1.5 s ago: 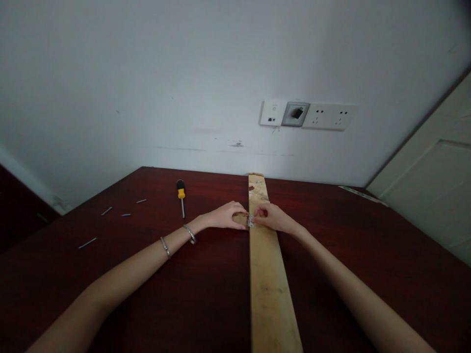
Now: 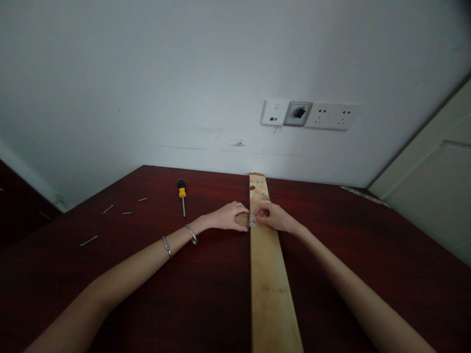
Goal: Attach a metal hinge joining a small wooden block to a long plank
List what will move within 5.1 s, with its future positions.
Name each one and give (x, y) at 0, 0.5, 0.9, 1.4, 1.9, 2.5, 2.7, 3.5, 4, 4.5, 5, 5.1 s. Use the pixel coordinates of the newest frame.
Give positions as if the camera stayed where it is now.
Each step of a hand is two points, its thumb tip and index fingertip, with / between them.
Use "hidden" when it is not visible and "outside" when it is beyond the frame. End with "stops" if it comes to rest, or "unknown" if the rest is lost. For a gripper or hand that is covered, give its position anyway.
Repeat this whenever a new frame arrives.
left hand: (247, 233)/(250, 217) (247, 233)/(251, 215) (247, 233)/(252, 213) (240, 221)/(246, 202) (240, 235)/(249, 212) stops
right hand: (253, 219)/(256, 218) (256, 216)/(258, 216) (256, 215)/(260, 216) (256, 216)/(260, 216) (255, 227)/(255, 214) stops

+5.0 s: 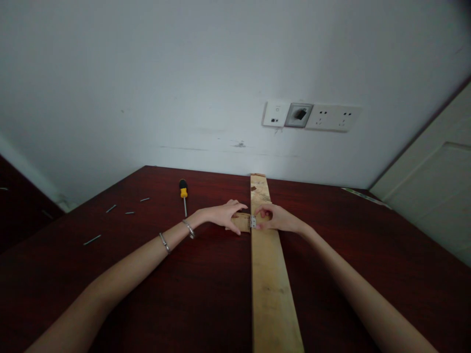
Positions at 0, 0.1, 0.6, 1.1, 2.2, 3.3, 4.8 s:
long metal screw: (92, 240) (92, 240) (92, 240) (92, 240) (92, 243) (177, 193) (253, 203)
left hand: (239, 236)/(248, 210) (239, 236)/(248, 210) (239, 213)/(245, 198) (152, 189)/(153, 189) (91, 242)/(88, 243) (175, 194)/(174, 198) (249, 199)/(250, 201)
right hand: (257, 228)/(256, 217) (257, 228)/(256, 217) (262, 210)/(270, 211) (263, 207)/(271, 210) (265, 209)/(268, 211) (263, 204)/(266, 205) (255, 206)/(250, 205)

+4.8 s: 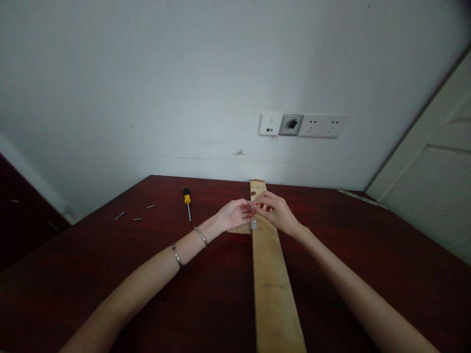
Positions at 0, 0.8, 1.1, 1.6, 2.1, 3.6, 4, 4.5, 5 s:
long metal screw: (252, 206) (255, 218) (255, 219) (256, 220) hidden hidden hidden hidden hidden
medium metal screw: (119, 216) (119, 216) (119, 216) (119, 216) (119, 216) hidden (152, 193) (235, 189) (250, 200)
left hand: (249, 202)/(250, 204) (234, 193)/(237, 196) (234, 193)/(237, 196) (233, 194)/(236, 196) (232, 189)/(234, 191) unknown
right hand: (255, 208)/(249, 207) (255, 216)/(256, 216) (255, 217)/(255, 218) (255, 220)/(254, 218) (261, 212)/(260, 210) (263, 214)/(260, 214) (262, 213)/(260, 213) (261, 213)/(260, 213) (260, 210)/(259, 210)

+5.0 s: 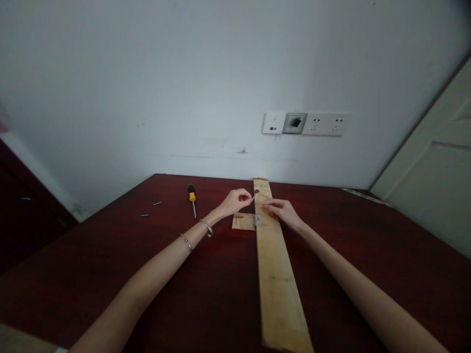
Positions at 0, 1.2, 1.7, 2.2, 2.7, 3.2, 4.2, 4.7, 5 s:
medium metal screw: (254, 197) (261, 209) (260, 221) (258, 221) hidden hidden hidden hidden hidden
short metal screw: (157, 203) (157, 203) (157, 203) (157, 203) (157, 203) (157, 203) (157, 203) (161, 201) (180, 184)
left hand: (251, 201)/(252, 202) (252, 198)/(254, 195) (246, 195)/(249, 195) (246, 195)/(249, 196) (247, 196)/(249, 196) (227, 189)/(230, 188) (154, 205)/(154, 205) (157, 204)/(157, 203) (177, 188)/(177, 189)
right hand: (264, 206)/(263, 207) (263, 208)/(263, 209) (261, 220)/(260, 221) (260, 222)/(259, 222) (260, 224)/(259, 222) (273, 213)/(271, 217) stops

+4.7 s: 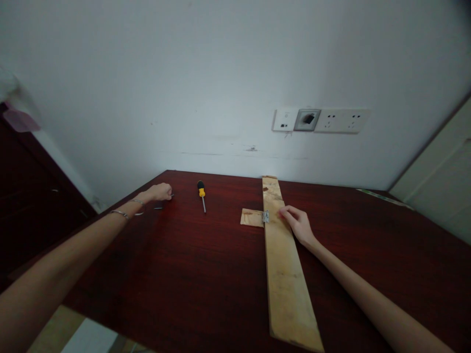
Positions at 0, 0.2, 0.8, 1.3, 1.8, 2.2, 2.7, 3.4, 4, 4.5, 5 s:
short metal screw: (172, 195) (191, 179) (265, 195) (272, 199) (272, 202) (269, 202) (265, 199) (264, 203) (261, 206) stops
left hand: (169, 198)/(168, 197) (188, 183)/(188, 184) (261, 198)/(262, 198) (269, 206)/(270, 206) (272, 207)/(273, 207) (258, 229)/(260, 210) (259, 230)/(259, 213) stops
right hand: (281, 211)/(281, 218) (281, 211)/(280, 216) (280, 211)/(276, 210) (274, 204)/(271, 201) (272, 205)/(272, 205) (269, 202)/(270, 203) (266, 200)/(266, 201) (264, 203)/(264, 205) (261, 207)/(261, 208) stops

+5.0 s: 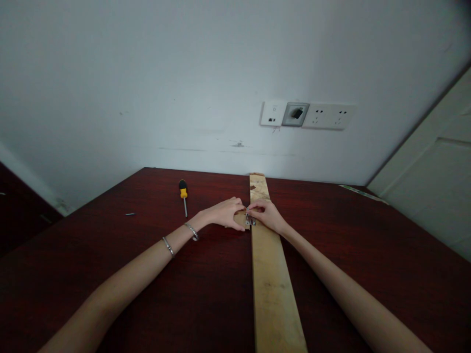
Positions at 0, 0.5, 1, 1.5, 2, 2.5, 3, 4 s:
left hand: (244, 233)/(244, 216) (244, 232)/(244, 216) (244, 232)/(244, 216) (244, 233)/(245, 216) (243, 234)/(246, 215) (243, 234)/(248, 214) (214, 194)/(217, 189) (125, 216)/(129, 214)
right hand: (248, 211)/(247, 212) (248, 213)/(247, 212) (247, 214)/(246, 214) (247, 215)/(245, 210) (256, 203)/(252, 201) (256, 203)/(253, 202) (257, 203)/(254, 204) (257, 206)/(253, 207)

